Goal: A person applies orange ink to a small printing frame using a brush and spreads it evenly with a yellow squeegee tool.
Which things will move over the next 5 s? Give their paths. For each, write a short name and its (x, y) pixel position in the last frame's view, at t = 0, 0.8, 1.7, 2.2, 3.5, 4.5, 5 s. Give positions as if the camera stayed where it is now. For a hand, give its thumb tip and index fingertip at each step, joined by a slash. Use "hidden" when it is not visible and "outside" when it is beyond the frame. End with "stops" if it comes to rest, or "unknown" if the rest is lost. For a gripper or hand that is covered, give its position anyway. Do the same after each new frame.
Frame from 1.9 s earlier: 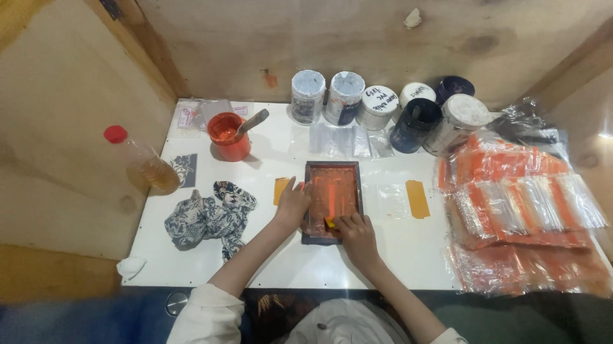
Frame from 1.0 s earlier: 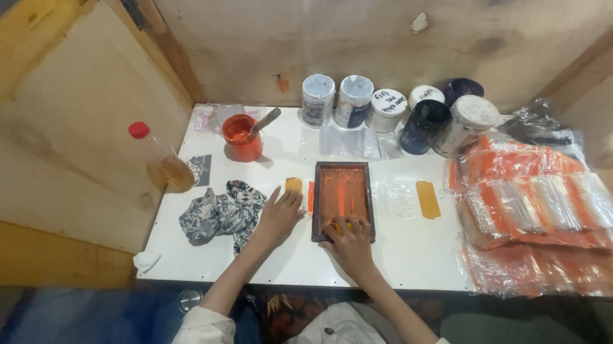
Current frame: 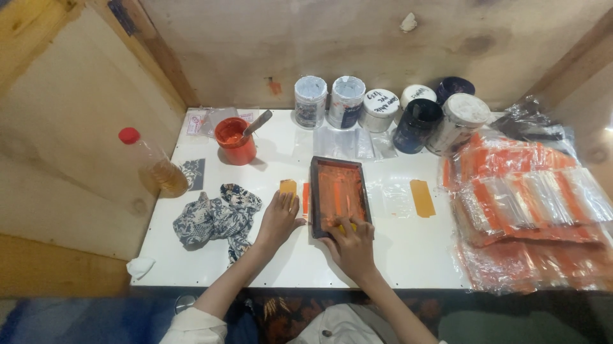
small dark screen-printing frame: (341, 197) (382, 199) (372, 198) stops
yellow squeegee: (346, 227) (389, 227) (374, 229) (372, 229) (372, 230) (377, 228) (377, 228)
black and white patterned cloth: (217, 218) (217, 218) (217, 218) (217, 218) (217, 218) (250, 246) (267, 242)
left hand: (308, 221)/(298, 200) (305, 219)/(297, 197) (319, 208)/(325, 203) (315, 206)/(323, 197) (282, 220)/(276, 199) (288, 231)/(275, 229) (299, 225)/(291, 215)
right hand: (321, 239)/(329, 233) (361, 238)/(368, 230) (351, 238)/(355, 226) (349, 238)/(353, 226) (372, 243)/(375, 226) (313, 243)/(306, 237) (300, 238)/(303, 222)

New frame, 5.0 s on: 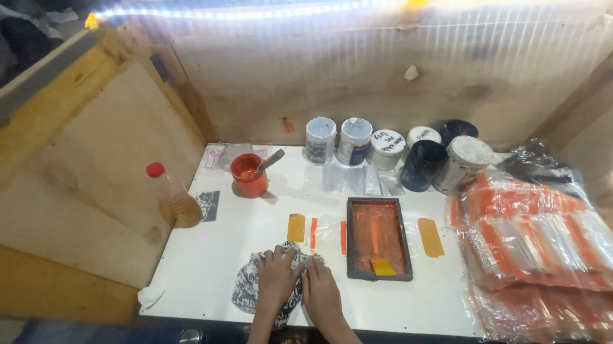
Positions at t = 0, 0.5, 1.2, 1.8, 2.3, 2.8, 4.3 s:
black and white patterned cloth: (271, 278) (274, 293) (272, 294) (276, 291) (273, 296) (271, 294) (223, 246)
left hand: (304, 262)/(296, 252) (304, 249)/(297, 258) (297, 247)/(300, 239) (311, 253)/(310, 255) (317, 262)/(316, 264) (315, 262)/(317, 255) (354, 285)/(355, 232)
right hand: (304, 276)/(307, 259) (328, 278)/(320, 263) (321, 282)/(304, 264) (333, 278)/(332, 271) (328, 278)/(327, 269) (316, 279)/(313, 265) (388, 280)/(385, 273)

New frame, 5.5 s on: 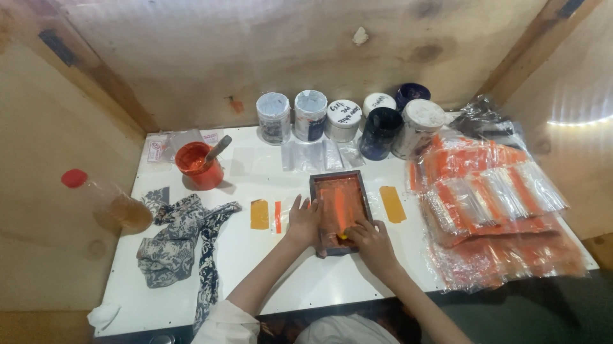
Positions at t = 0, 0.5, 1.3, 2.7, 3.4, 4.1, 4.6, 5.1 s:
yellow squeegee: (344, 235) (338, 218) (333, 207) (342, 186) (344, 224) (337, 211) (343, 186) (335, 195)
right hand: (353, 239)/(346, 236) (343, 224)/(342, 221) (341, 206)/(332, 205) (347, 185)/(341, 183) (346, 224)/(346, 222) (340, 215)/(338, 211) (350, 187)/(348, 184) (346, 197)/(335, 190)

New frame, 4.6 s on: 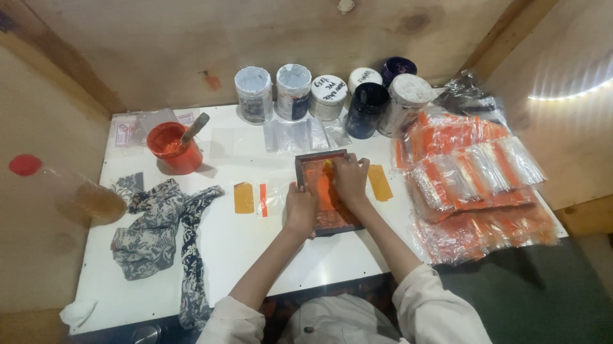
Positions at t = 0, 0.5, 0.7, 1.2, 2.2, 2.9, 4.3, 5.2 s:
yellow squeegee: (329, 166) (321, 175) (320, 178) (320, 191) (325, 179) (332, 216) (327, 214) (331, 220)
left hand: (314, 235)/(310, 191) (313, 237)/(310, 191) (305, 233)/(310, 194) (302, 223)/(311, 197) (303, 228)/(311, 205) (305, 230)/(309, 196) (305, 231)/(309, 196) (305, 223)/(288, 209)
right hand: (335, 168)/(334, 164) (332, 177)/(321, 170) (329, 181)/(320, 174) (331, 195)/(320, 188) (326, 178)/(327, 174) (343, 220)/(334, 216) (337, 218)/(328, 212) (321, 232)/(318, 221)

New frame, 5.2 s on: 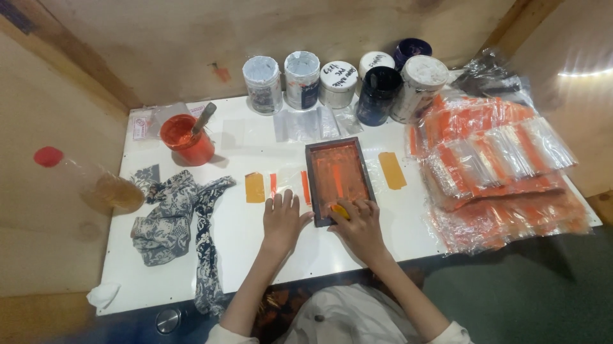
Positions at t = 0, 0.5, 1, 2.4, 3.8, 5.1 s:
small dark screen-printing frame: (340, 180) (340, 179) (369, 175) stops
yellow squeegee: (340, 211) (343, 209) (369, 203) (374, 208) (367, 193) (368, 187)
left hand: (314, 214)/(297, 200) (306, 211)/(294, 201) (305, 214)/(294, 202) (305, 215)/(294, 202) (354, 229)/(350, 175) (355, 228)/(350, 175)
right hand: (330, 223)/(327, 212) (332, 220)/(332, 213) (357, 214)/(359, 207) (363, 220)/(361, 212) (375, 191)/(370, 184) (373, 191)/(373, 186)

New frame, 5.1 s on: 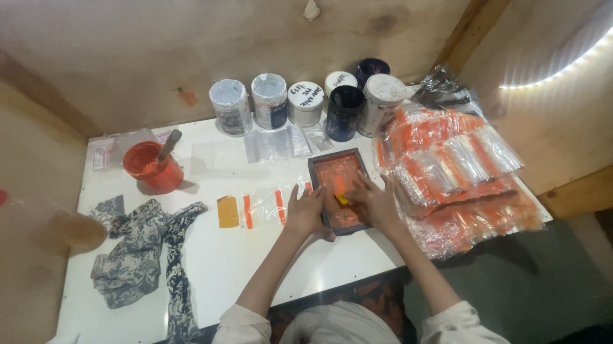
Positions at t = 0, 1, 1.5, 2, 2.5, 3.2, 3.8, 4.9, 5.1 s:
yellow squeegee: (343, 199) (340, 193) (350, 206) (353, 207) (343, 176) (338, 198) (346, 177) (344, 204) (337, 173)
left hand: (333, 241)/(325, 189) (332, 239)/(324, 190) (332, 240)/(324, 189) (331, 240)/(325, 190) (334, 242)/(324, 191) (331, 236)/(325, 188) (332, 229)/(326, 190) (333, 225)/(323, 187) (329, 236)/(323, 188)
right hand: (348, 202)/(348, 198) (344, 196)/(340, 192) (359, 207)/(352, 203) (362, 207)/(357, 206) (341, 180)/(342, 173) (349, 197)/(345, 196) (353, 178)/(353, 176) (354, 203)/(348, 202) (343, 177)/(339, 171)

